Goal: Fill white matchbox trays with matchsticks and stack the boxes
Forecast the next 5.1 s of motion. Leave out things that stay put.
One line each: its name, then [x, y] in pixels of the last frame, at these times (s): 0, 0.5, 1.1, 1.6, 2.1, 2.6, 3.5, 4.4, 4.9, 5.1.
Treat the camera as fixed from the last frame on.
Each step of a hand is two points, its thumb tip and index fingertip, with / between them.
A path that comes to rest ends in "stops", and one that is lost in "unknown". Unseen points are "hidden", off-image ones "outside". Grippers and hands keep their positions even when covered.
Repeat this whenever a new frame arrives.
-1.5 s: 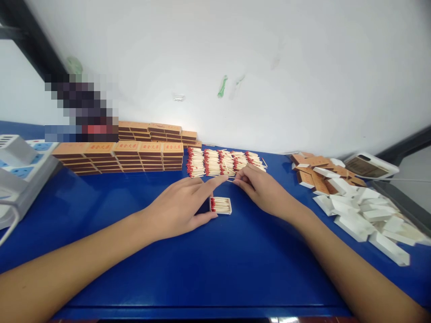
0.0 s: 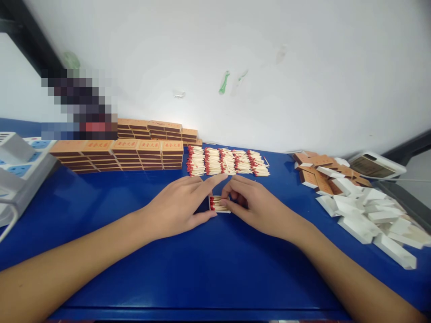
right hand: [224, 199]/[226, 202] [233, 177]/[232, 179] [225, 200]/[228, 204] [223, 199]/[225, 200] [225, 197]/[226, 199] [221, 198]/[221, 195] [221, 200]/[220, 197] [226, 190]/[226, 194] [249, 170]/[250, 176] [243, 171]/[246, 178]

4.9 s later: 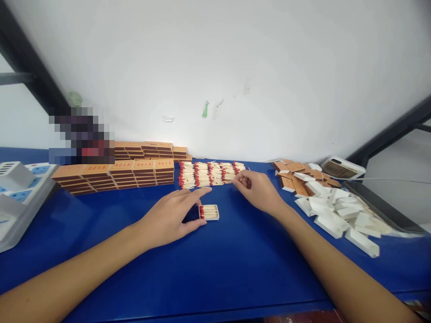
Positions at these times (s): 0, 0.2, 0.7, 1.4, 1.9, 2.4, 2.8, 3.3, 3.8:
white matchbox tray: [209, 213] [209, 212] [207, 211] [208, 211] [208, 211] [213, 203] [216, 194] [216, 187] [216, 185]
orange matchbox sleeve: [180, 150] [180, 150] [180, 150] [188, 147] [201, 187] [196, 190] [195, 191] [197, 188] [198, 186]
left hand: [204, 220]/[212, 189] [204, 220]/[211, 191] [202, 221]/[209, 195] [206, 223]/[207, 190] [199, 200]/[195, 176] [192, 199]/[190, 182] [193, 200]/[193, 184] [196, 198]/[197, 185] [196, 196]/[196, 182]
right hand: [233, 181]/[236, 187] [228, 183]/[231, 189] [203, 157]/[207, 163] [192, 144]/[199, 148] [208, 183]/[216, 197] [213, 212]/[214, 202] [217, 202]/[214, 190] [216, 196]/[214, 182] [212, 192]/[215, 178]

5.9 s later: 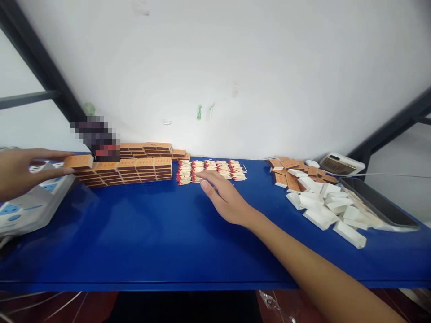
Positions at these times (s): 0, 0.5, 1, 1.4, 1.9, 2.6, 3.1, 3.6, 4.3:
white matchbox tray: hidden hidden hidden hidden hidden [264, 170] [198, 207] [199, 207] [200, 202]
small bunch of red-tipped matchsticks: hidden hidden hidden hidden hidden hidden hidden [238, 179] [213, 189]
left hand: [78, 163]/[65, 157] [85, 166]/[82, 155] [89, 168]/[84, 152] [179, 188]/[180, 183] [192, 197]/[193, 195] [196, 205]/[195, 200] [196, 213]/[195, 203] [194, 212]/[195, 200] [197, 210]/[195, 201]
right hand: [201, 183]/[192, 176] [204, 180]/[197, 185] [204, 179]/[199, 189] [209, 185]/[209, 188] [287, 166]/[292, 169] [260, 175]/[266, 180] [222, 184]/[225, 188] [239, 180]/[242, 183] [217, 187]/[221, 191]

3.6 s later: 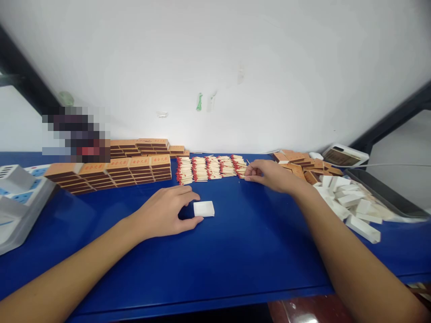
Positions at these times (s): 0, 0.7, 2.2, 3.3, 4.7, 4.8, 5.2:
small bunch of red-tipped matchsticks: [244, 176] [219, 188] [204, 219] [207, 221] [206, 217] [207, 216] hidden
small bunch of red-tipped matchsticks: hidden hidden [245, 181] [245, 181] [224, 191] [216, 196] [208, 213]
left hand: [200, 216]/[199, 202] [202, 213]/[199, 202] [207, 220]/[203, 209] [207, 223]/[201, 212] [200, 215]/[201, 205] [202, 216]/[202, 206] [205, 218]/[202, 207]
right hand: [245, 177]/[248, 180] [223, 186]/[228, 190] [207, 217]/[208, 222] [214, 217]/[212, 219] [226, 192]/[231, 196] [219, 198]/[224, 202] [213, 208]/[215, 211]

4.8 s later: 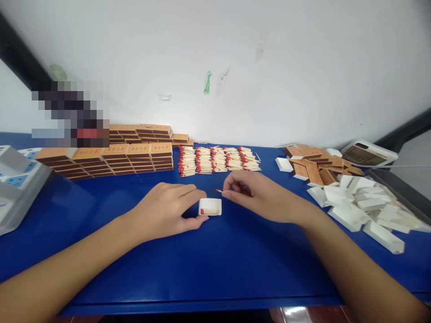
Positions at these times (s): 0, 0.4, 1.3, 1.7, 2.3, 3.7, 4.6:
small bunch of red-tipped matchsticks: [221, 191] [211, 210] hidden hidden hidden hidden hidden
small bunch of red-tipped matchsticks: hidden hidden hidden hidden [251, 167] [228, 190] hidden
right hand: [224, 193]/[229, 197] [217, 203]/[219, 206] [216, 201]/[221, 205] [235, 178]/[237, 182] [257, 171]/[258, 174] [236, 188]/[238, 193] [224, 195]/[228, 200]

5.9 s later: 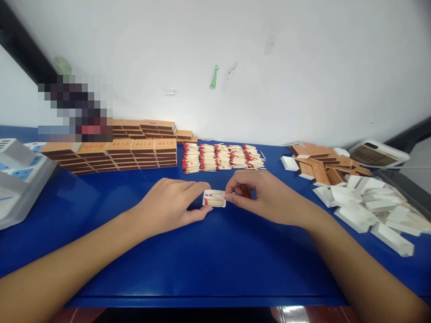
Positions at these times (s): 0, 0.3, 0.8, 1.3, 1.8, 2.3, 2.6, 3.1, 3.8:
small bunch of red-tipped matchsticks: hidden hidden hidden hidden hidden [233, 192] [214, 203] hidden hidden
red-tipped matchstick: hidden hidden hidden hidden hidden hidden [259, 171] [224, 187] hidden
right hand: [227, 196]/[229, 200] [227, 196]/[229, 200] [228, 196]/[229, 200] [225, 197]/[224, 201] [228, 192]/[227, 196] [238, 194]/[243, 199] [221, 201]/[223, 204] [230, 188]/[235, 194] [261, 169]/[262, 172]

